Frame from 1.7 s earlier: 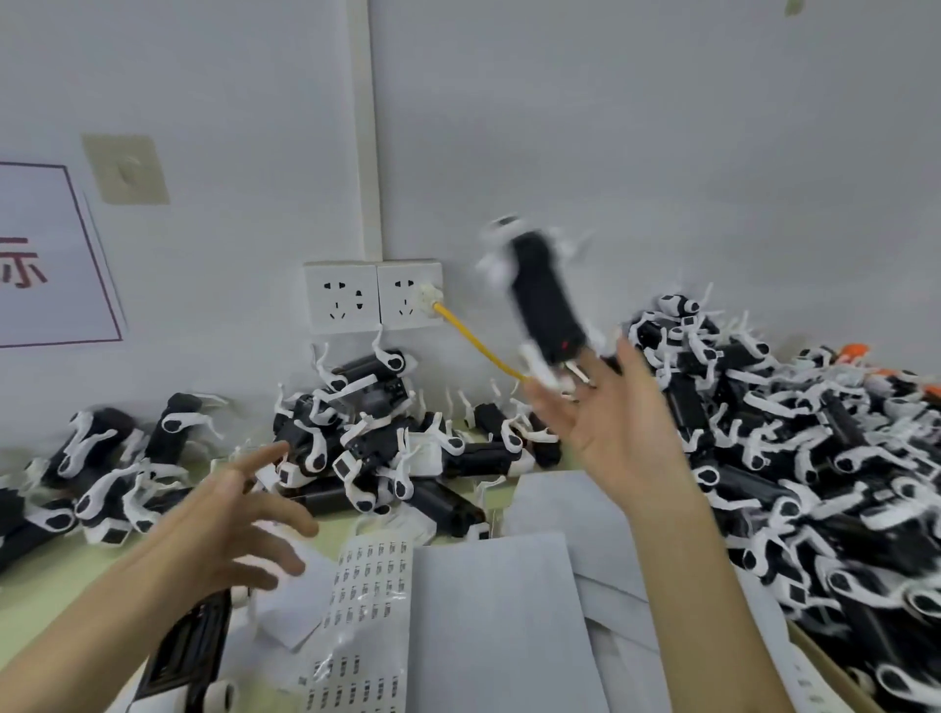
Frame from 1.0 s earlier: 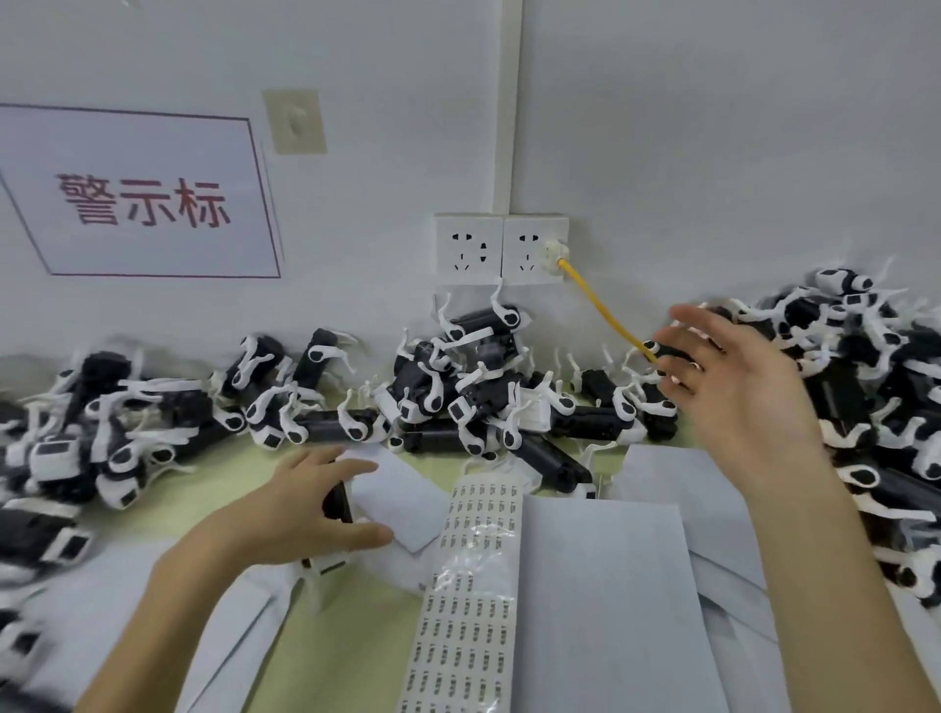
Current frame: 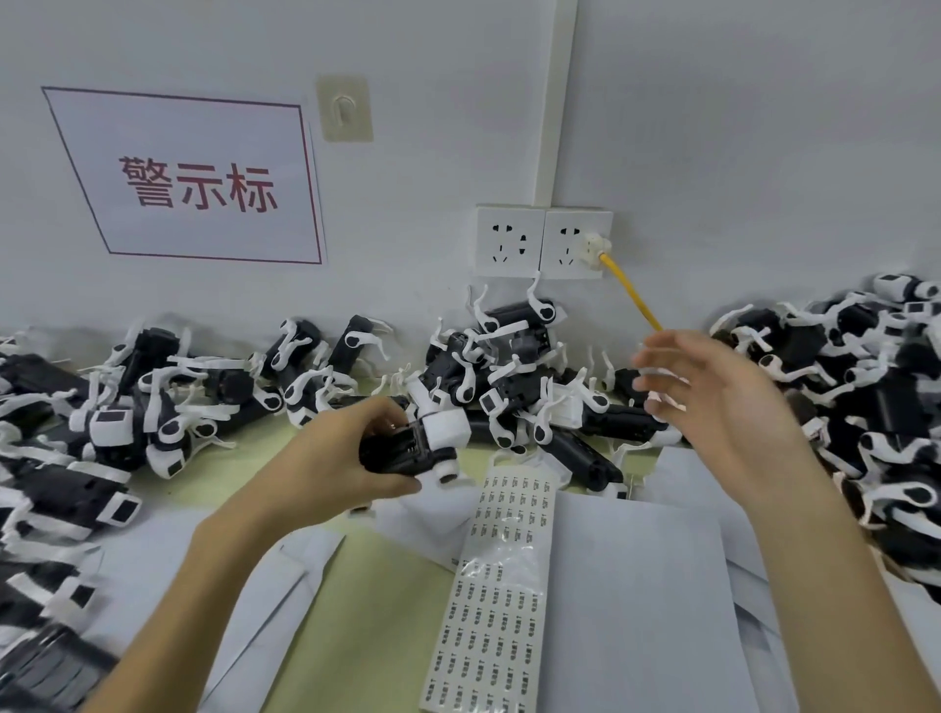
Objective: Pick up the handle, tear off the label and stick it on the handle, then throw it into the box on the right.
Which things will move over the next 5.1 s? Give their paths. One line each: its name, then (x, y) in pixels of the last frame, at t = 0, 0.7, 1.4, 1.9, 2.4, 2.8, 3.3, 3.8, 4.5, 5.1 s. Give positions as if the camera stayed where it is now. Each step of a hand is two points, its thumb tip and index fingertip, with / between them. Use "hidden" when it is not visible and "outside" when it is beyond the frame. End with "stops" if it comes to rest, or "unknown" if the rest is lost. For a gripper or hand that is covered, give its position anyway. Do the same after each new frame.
black and white plastic handle: (404, 447) (363, 399) (422, 454) (427, 439) (405, 418) (399, 414) (390, 404) (397, 400) (369, 384) (396, 379)
sheet of small labels: (496, 591) (492, 590) (478, 519) (487, 469) (471, 429) (465, 424) (461, 420) (463, 422) (361, 540) (361, 540)
white paper sheet: (643, 606) (643, 606) (643, 606) (589, 553) (555, 508) (550, 510) (559, 508) (576, 510) (491, 540) (491, 540)
left hand: (419, 484)/(410, 437) (407, 407)/(403, 411) (461, 450)/(471, 477) (466, 442)/(492, 438) (440, 418)/(476, 402) (434, 417)/(474, 391) (429, 438)/(460, 392) (431, 394)/(470, 382) (419, 363)/(441, 388) (462, 355)/(487, 370)
right hand: (671, 339)/(645, 344) (490, 506)/(474, 456) (543, 428)/(535, 404) (540, 404)/(545, 379) (489, 426)/(496, 394) (487, 409)/(497, 404) (495, 376)/(489, 379) (499, 356)/(494, 332) (502, 378)/(497, 357) (517, 366)/(519, 359)

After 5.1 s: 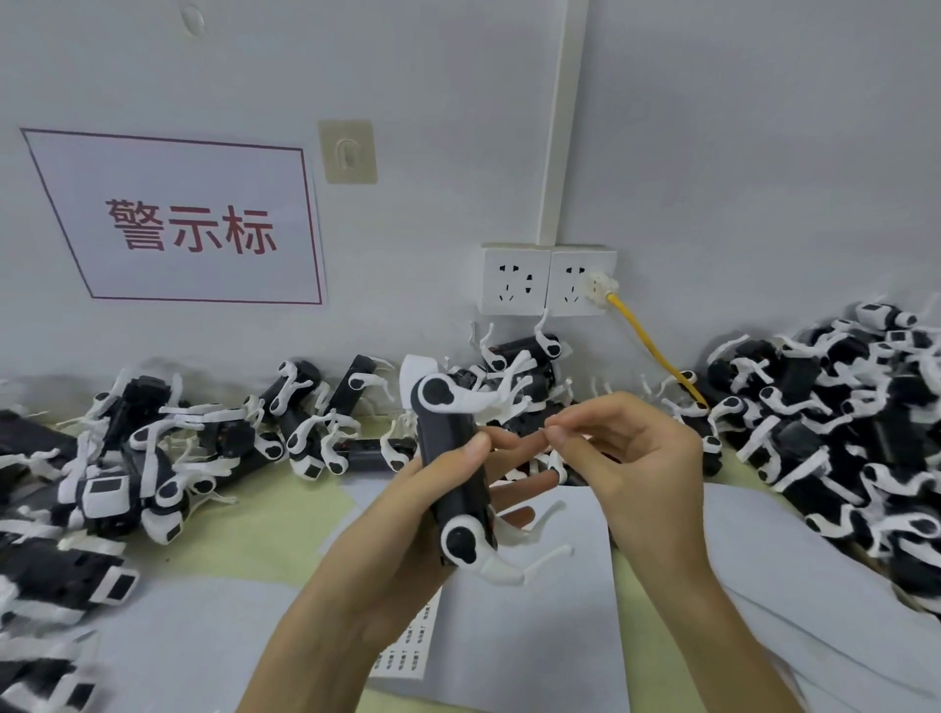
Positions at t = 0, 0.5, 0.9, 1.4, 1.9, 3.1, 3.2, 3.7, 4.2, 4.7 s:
black and white plastic handle: (450, 468) (435, 471) (441, 475) (429, 449) (479, 414) (484, 446) stops
left hand: (520, 441)/(532, 443) (503, 473)/(509, 436) (500, 456)/(506, 439) (455, 426)/(482, 422) (465, 420)/(519, 407) (515, 469)/(517, 429) (516, 470)/(521, 432) (528, 475)/(515, 430) (533, 470)/(508, 425) (526, 469)/(511, 419)
right hand: (550, 427)/(558, 425) (529, 437)/(546, 429) (532, 444)/(533, 443) (535, 463)/(549, 393) (502, 462)/(547, 354) (530, 437)/(531, 445) (528, 432)/(524, 440) (522, 423)/(519, 428) stops

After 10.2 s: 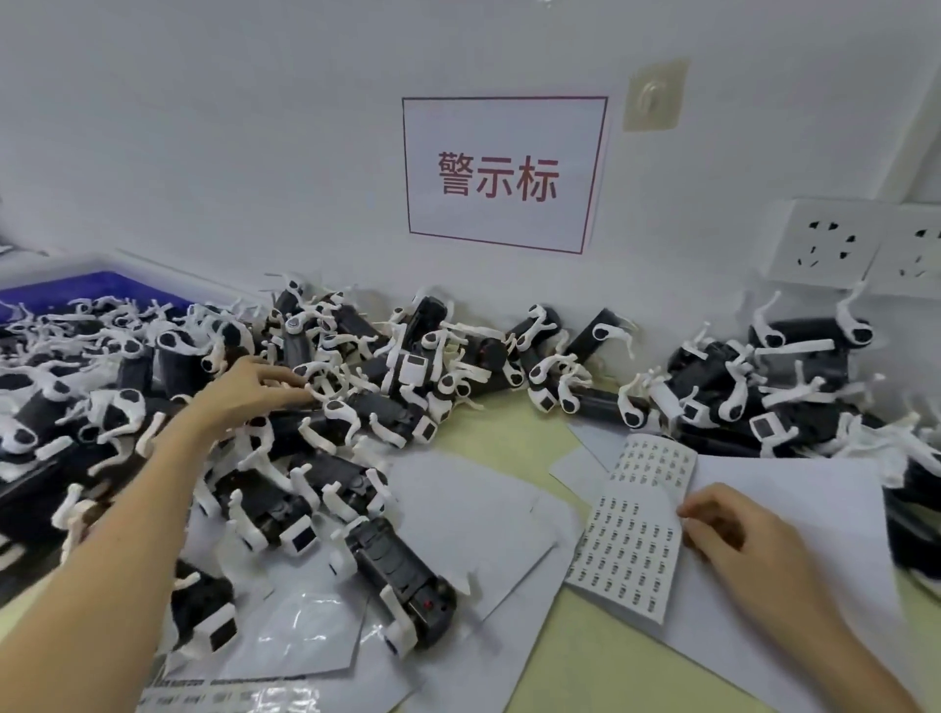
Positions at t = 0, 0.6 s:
left hand: (322, 395)/(312, 393) (500, 346)/(503, 354)

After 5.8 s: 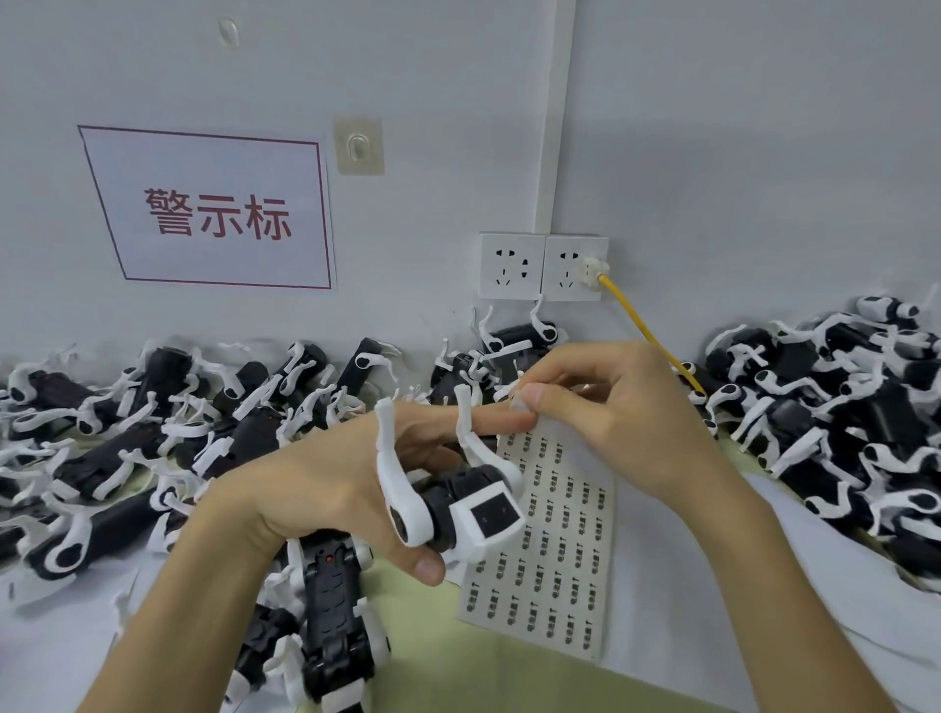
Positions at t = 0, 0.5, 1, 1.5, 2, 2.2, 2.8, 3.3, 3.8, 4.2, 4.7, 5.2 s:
black and white plastic handle: hidden hidden (535, 511) (489, 433) (492, 430) (490, 429) (477, 401) (420, 379) (459, 341) (535, 325) (512, 404) (451, 377)
sheet of small labels: (547, 529) (578, 521) (629, 507) (565, 551) stops
white paper sheet: (669, 573) (676, 551) (729, 567) (689, 576) stops
right hand: (524, 390)/(519, 403) (549, 396)/(553, 393) (582, 351)/(587, 359) (577, 353)/(566, 315) (558, 340)/(565, 323) (557, 351)/(561, 339) (530, 367)/(539, 373) (441, 447)/(470, 319) (511, 387)/(562, 267) (575, 329)/(636, 236) (549, 368)/(557, 289) (533, 345)/(527, 341)

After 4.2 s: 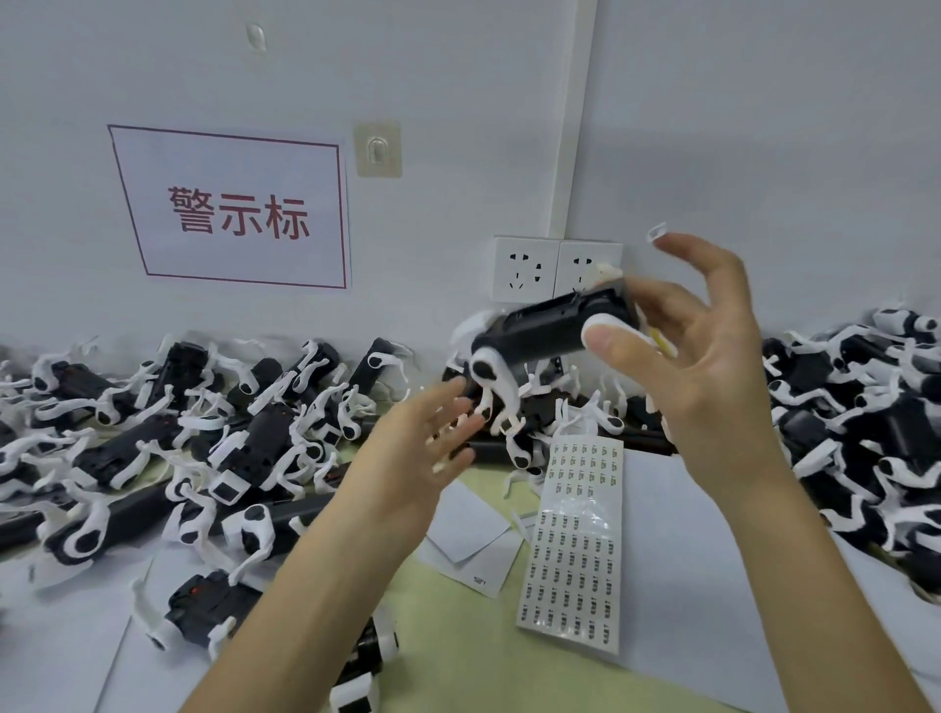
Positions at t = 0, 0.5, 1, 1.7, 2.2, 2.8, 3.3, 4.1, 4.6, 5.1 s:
black and white plastic handle: (551, 326) (527, 404) (466, 377) (483, 370) (483, 370) (481, 369) (481, 369) (487, 368) (511, 389) (512, 395)
left hand: (473, 386)/(465, 383) (560, 434)/(553, 404) (513, 382)/(494, 397) (519, 394)/(501, 367) (522, 395)/(500, 363) (519, 393)/(498, 359) (521, 394)/(500, 360) (529, 393)/(504, 359) (551, 408)/(550, 380) (550, 416)/(550, 390)
right hand: (592, 331)/(653, 241) (565, 369)/(574, 292) (549, 346)/(543, 342) (513, 357)/(510, 367) (514, 359)/(511, 366) (514, 357)/(509, 362) (514, 358)/(511, 365) (517, 359)/(529, 380) (518, 354)/(543, 386) (532, 359)/(547, 389)

